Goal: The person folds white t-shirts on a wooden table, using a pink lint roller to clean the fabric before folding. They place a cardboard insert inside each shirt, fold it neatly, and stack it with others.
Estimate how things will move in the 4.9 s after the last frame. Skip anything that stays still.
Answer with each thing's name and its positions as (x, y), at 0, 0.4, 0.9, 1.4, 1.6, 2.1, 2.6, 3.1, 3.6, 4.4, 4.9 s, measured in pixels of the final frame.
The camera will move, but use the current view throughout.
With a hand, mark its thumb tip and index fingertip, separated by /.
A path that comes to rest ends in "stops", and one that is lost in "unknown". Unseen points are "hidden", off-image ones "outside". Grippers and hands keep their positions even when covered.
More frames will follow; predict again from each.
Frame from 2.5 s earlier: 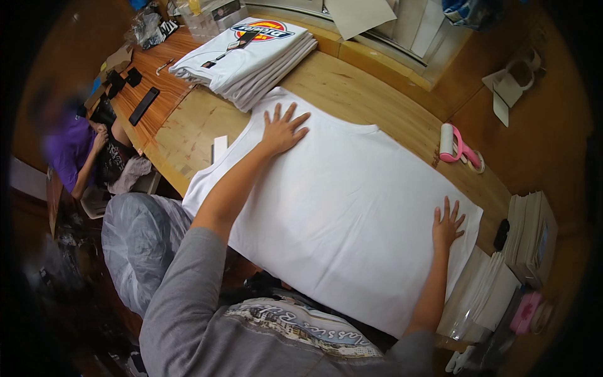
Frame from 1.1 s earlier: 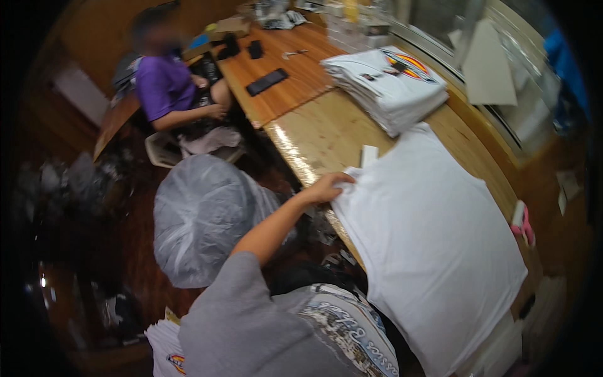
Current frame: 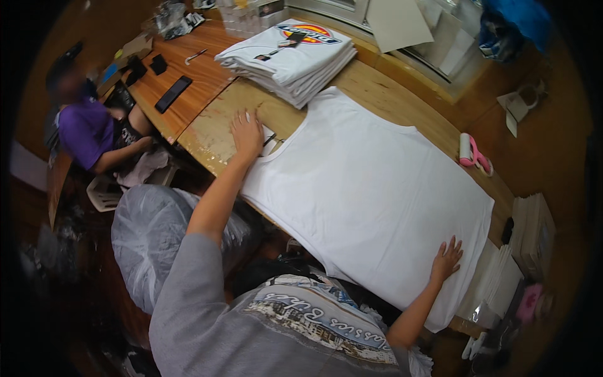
white sleeveless t-shirt: (367, 198) (383, 196) (388, 201) (375, 204) (373, 206) (390, 208) (376, 202) stops
smartphone with lit screen: (541, 236) (541, 236) (541, 236) (541, 236) (541, 236) (541, 236) (541, 230) (504, 205) (501, 215) stops
bunch of black and white hang tags: (266, 138) (254, 128) stops
left hand: (264, 123)/(255, 108) (315, 124)/(316, 123) (351, 110)/(342, 94) (350, 116)/(340, 99) (384, 170)/(387, 150) (390, 197)/(396, 178) (400, 219)/(409, 200) (402, 219)/(410, 200) (407, 223)/(412, 203) (408, 218)/(414, 199) (409, 217)/(415, 199)
right hand: (444, 243)/(455, 237) (445, 246)/(456, 240) (447, 245)/(458, 241) (447, 250)/(456, 241) (420, 215)/(435, 206) (485, 226)/(490, 223) (535, 234)/(549, 240) (499, 215)/(520, 209) (508, 218)/(515, 218) (513, 223)/(518, 220) (538, 220)/(541, 217)

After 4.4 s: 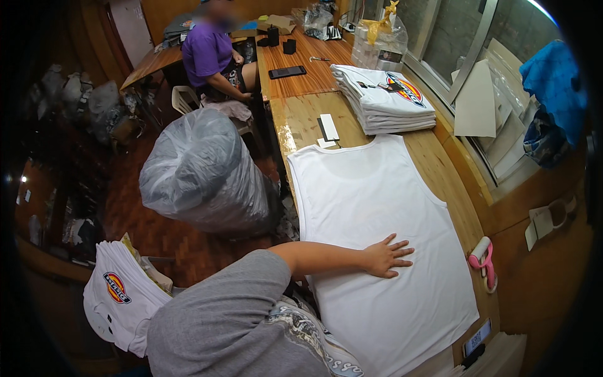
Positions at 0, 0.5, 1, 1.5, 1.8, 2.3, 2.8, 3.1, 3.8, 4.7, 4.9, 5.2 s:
white sleeveless t-shirt: (377, 243) (377, 243) (377, 243) (377, 243) (377, 243) (377, 243) (377, 243) (377, 243) (381, 254) (374, 270) (371, 264) (367, 263)
brown cardboard insert: hidden hidden (434, 283) (373, 230) (366, 205) (364, 200) stops
left hand: (395, 274)/(410, 262) (396, 274)/(411, 263) (420, 279)/(428, 272) (349, 185)/(356, 173) (337, 163)/(337, 152) (350, 199)/(356, 185) (347, 202)/(354, 186) (346, 203)/(355, 187) (364, 207)/(372, 197) (377, 223)/(390, 223) (385, 229)/(395, 228) (383, 225)/(391, 223)
right hand: (483, 353)/(489, 354) (508, 358)/(513, 356) (400, 289)/(407, 280) (406, 283)/(424, 277) (407, 252)/(420, 244) (408, 248)/(420, 242) (407, 245)/(419, 239) (419, 242)/(428, 235) (423, 227)/(429, 222) (432, 367)/(438, 365) (406, 308)/(411, 303) (410, 288)/(417, 289)

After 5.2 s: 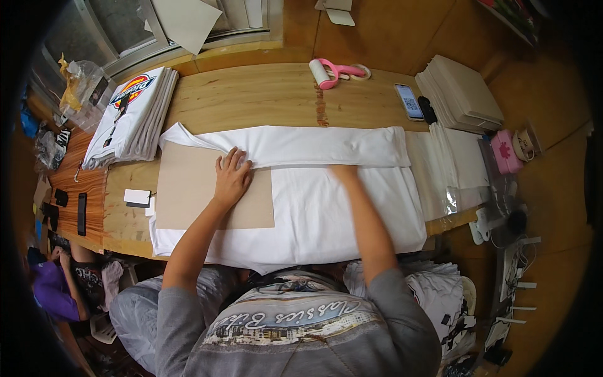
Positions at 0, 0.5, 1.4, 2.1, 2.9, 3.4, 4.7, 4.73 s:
white sleeveless t-shirt: (285, 193) (284, 192) (285, 193) (285, 192) (285, 193) (286, 197) (291, 180) (291, 179)
left hand: (248, 173)/(249, 164) (249, 173)/(250, 164) (249, 172)/(252, 164) (253, 173)/(252, 166) (257, 176)/(258, 166) (248, 274)/(259, 256) (252, 181)/(247, 176) (252, 181)/(247, 176)
right hand: (327, 158)/(330, 151) (407, 135)/(409, 123) (407, 149)/(413, 131) (388, 148)/(394, 136) (341, 155)/(343, 137) (428, 242)/(431, 243) (415, 162)/(420, 163) (416, 163)/(421, 163)

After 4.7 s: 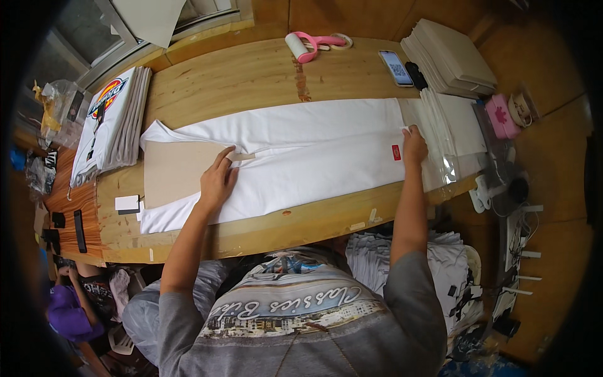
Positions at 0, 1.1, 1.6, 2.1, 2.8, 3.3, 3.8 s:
white sleeveless t-shirt: (278, 160) (286, 156) (288, 152) (271, 158) (287, 167) (283, 172) (272, 172)
brown cardboard insert: (187, 172) (187, 172) (187, 172) (187, 172) (174, 200) (167, 210) (167, 210)
left hand: (235, 169)/(230, 165) (239, 155)/(240, 151) (239, 158)/(242, 153) (238, 171)/(237, 156) (269, 177)/(266, 168) (205, 154)/(211, 139) (165, 157)/(167, 154)
right hand: (407, 130)/(412, 130) (345, 118)/(349, 106) (398, 111)/(400, 104) (395, 124)/(409, 120) (415, 122)/(418, 115) (265, 179)/(259, 156) (267, 178)/(261, 158)

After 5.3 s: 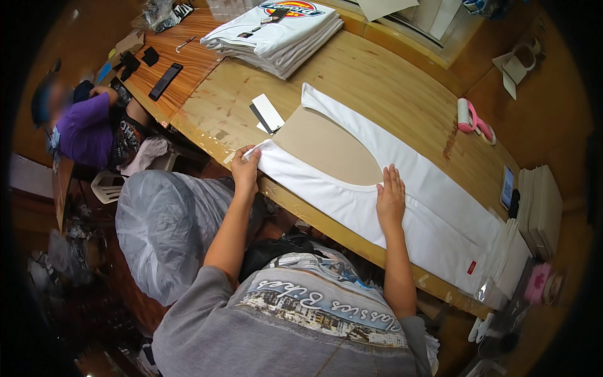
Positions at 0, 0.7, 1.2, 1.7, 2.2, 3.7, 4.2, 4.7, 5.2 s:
white sleeveless t-shirt: (382, 188) (373, 193) (391, 203) (395, 205) (394, 204) (383, 201) (378, 196) (377, 187) (356, 184)
brown cardboard insert: (325, 148) (325, 148) (325, 148) (325, 148) (325, 148) (325, 148) (325, 148) (337, 152) hidden
left hand: (258, 149)/(255, 148) (363, 197)/(372, 171) (432, 246)/(443, 233) (477, 226)/(459, 226) (454, 228)/(456, 200) (432, 288)/(445, 280) (474, 276)/(478, 271) (325, 187)/(324, 179) (291, 179)/(298, 179)
right hand: (379, 185)/(387, 169) (369, 195)/(385, 177) (456, 277)/(466, 282) (437, 274)/(441, 266) (431, 281)/(436, 269) (449, 208)/(461, 191) (484, 229)/(484, 219) (399, 101)/(398, 98) (352, 108)/(355, 108)

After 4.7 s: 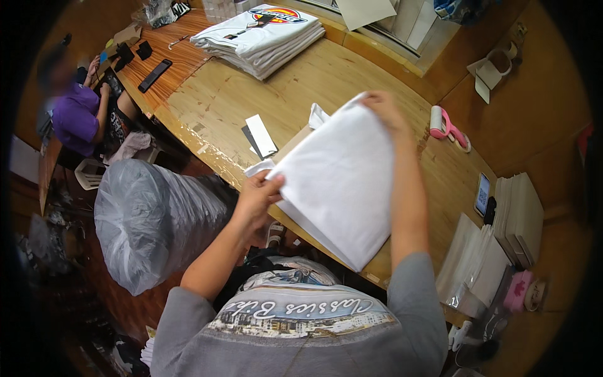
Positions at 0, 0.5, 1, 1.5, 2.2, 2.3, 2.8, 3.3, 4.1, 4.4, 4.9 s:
white sleeveless t-shirt: (339, 184) (322, 183) (322, 183) (322, 182) (401, 83) (375, 123) (343, 177) stops
bunch of black and white hang tags: (259, 137) (259, 137) (259, 137) (259, 137) (403, 35) (407, 63) (364, 159) (370, 156) (365, 145) (368, 146) (373, 153)
left hand: (285, 179)/(285, 172) (258, 175)/(265, 175) (260, 179)/(263, 177) (259, 183)/(246, 182) (308, 73)/(316, 56) (294, 117)/(303, 112) (287, 188)/(301, 180) (366, 168)/(359, 138) (359, 151)/(362, 150) (365, 150)/(363, 148) (368, 158)/(367, 148)
right hand: (365, 103)/(365, 101) (322, 112)/(326, 112) (322, 111)/(324, 114) (317, 122)/(326, 111) (464, 116)/(469, 104) (436, 167)/(439, 155) (382, 225)/(376, 216) (375, 178)/(380, 155) (372, 169)/(377, 156) (372, 154)/(381, 143) (370, 154)/(378, 142)

